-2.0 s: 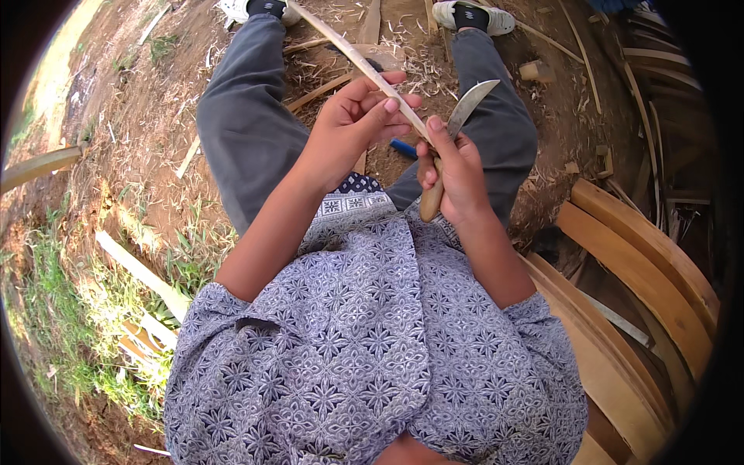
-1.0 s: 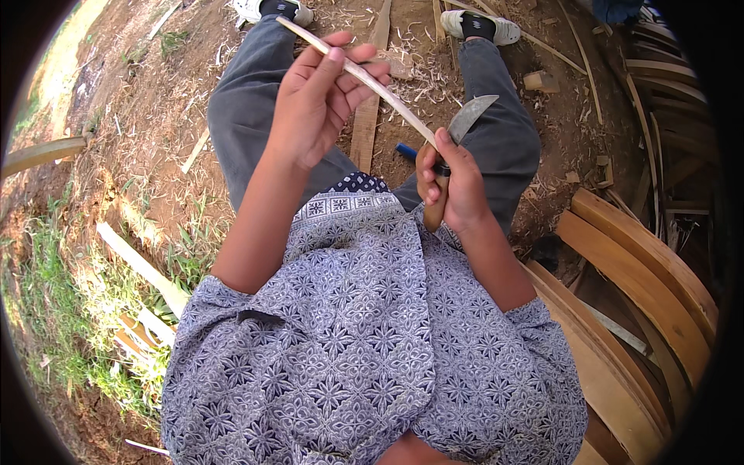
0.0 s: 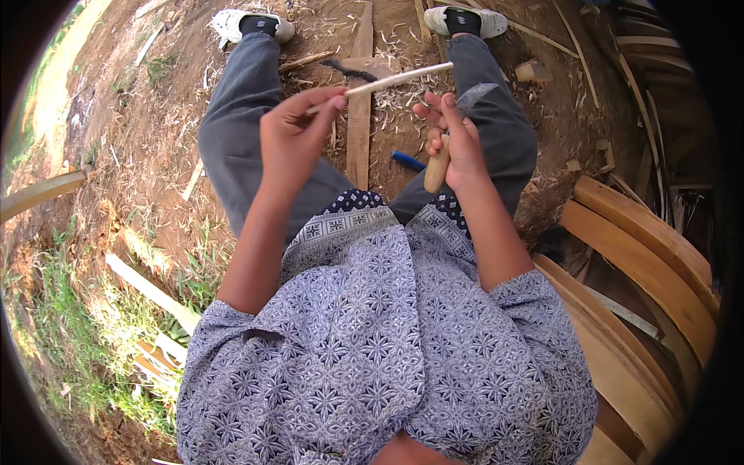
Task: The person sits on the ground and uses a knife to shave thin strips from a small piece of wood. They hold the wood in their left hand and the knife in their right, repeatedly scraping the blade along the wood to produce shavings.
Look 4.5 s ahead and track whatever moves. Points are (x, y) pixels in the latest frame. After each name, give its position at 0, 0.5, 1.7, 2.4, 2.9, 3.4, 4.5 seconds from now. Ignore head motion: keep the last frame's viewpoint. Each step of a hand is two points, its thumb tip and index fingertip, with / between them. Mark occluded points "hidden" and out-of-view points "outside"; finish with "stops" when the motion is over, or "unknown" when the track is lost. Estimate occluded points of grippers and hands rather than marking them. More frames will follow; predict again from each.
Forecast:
thin pale wooden stick: (381, 84) (411, 131) (393, 152) (395, 155) (390, 150) (375, 143) (366, 121)
curved knife with wooden handle: (451, 131) (434, 126) (419, 140) (418, 140) (415, 137) (403, 130) (386, 143)
flat wooden block with black edge: (366, 69) (366, 69) (378, 100) (365, 92) (370, 120) (368, 108) (368, 108)
left hand: (342, 105)/(344, 93) (362, 95)/(355, 73) (363, 124)/(372, 82) (348, 115)/(362, 68) (363, 141)/(364, 107) (365, 176)/(348, 161) (353, 127)/(352, 126)
right hand: (449, 93)/(425, 102) (423, 101)/(418, 107) (403, 121)/(406, 119) (401, 122)/(406, 123) (398, 119)/(401, 119) (385, 120)/(387, 126) (383, 108)/(382, 109)

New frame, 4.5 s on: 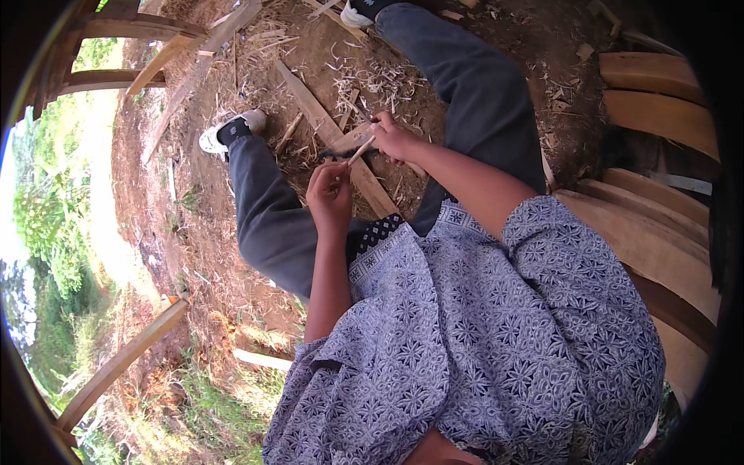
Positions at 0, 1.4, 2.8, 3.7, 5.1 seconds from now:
thin pale wooden stick: (362, 150) (379, 148) (378, 148) (381, 150) (370, 145)
left hand: (348, 168)/(347, 169) (391, 184)/(396, 173) (386, 183)/(394, 170) (391, 185)/(397, 170) (374, 174)/(379, 162)
right hand: (372, 126)/(376, 124) (397, 154)/(411, 147) (402, 143)/(416, 138) (396, 141)/(410, 136) (388, 146)/(407, 141)

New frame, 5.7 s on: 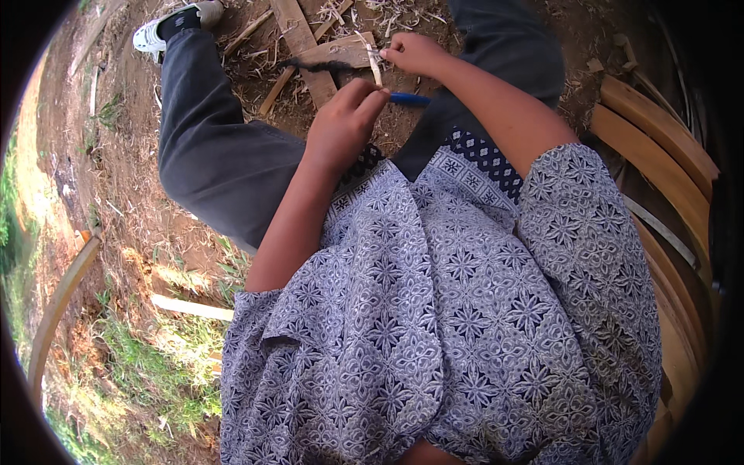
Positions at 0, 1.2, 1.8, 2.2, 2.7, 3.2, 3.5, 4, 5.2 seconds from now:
thin pale wooden stick: (374, 67) (370, 58) (371, 59) (364, 61) (366, 57) (368, 52) (369, 54) (373, 58) (373, 58)
curved knife with wooden handle: (381, 55) (386, 38) (380, 64) (369, 57) (372, 55) (385, 51) (404, 44) (384, 63) (400, 46)
left hand: (370, 105)/(385, 92) (363, 95)/(379, 81) (360, 96)/(377, 83) (352, 88)/(362, 78) (352, 86)/(363, 73) (360, 90)/(371, 75) (362, 89)/(374, 76) (375, 103)/(392, 87) (365, 94)/(379, 84)
right hand: (380, 52)/(397, 54) (384, 37)/(397, 44) (378, 67)/(397, 68) (366, 59)/(383, 58) (370, 57)/(391, 58) (388, 51)/(400, 50) (402, 45)/(418, 43) (386, 62)/(402, 61) (396, 43)/(410, 48)

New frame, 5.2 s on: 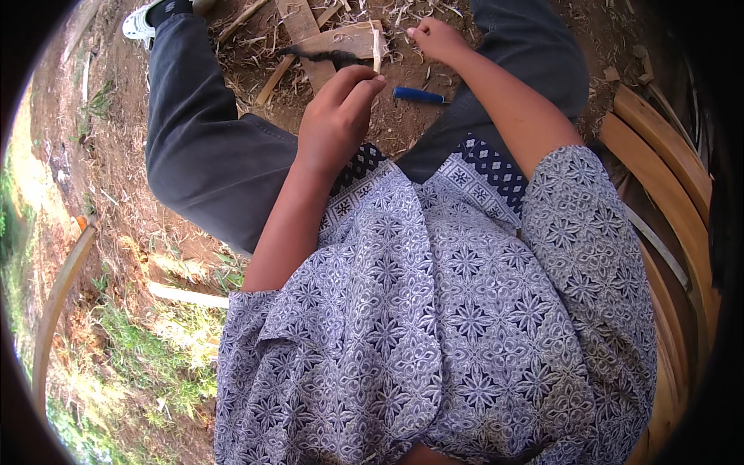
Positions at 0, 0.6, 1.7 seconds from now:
curved knife with wooden handle: (406, 34) (376, 45) (379, 41)
left hand: (367, 90)/(383, 80) (354, 77)/(361, 70) (358, 77)/(367, 70)
right hand: (401, 31)/(416, 36) (377, 46)/(395, 48) (378, 43)/(394, 45)

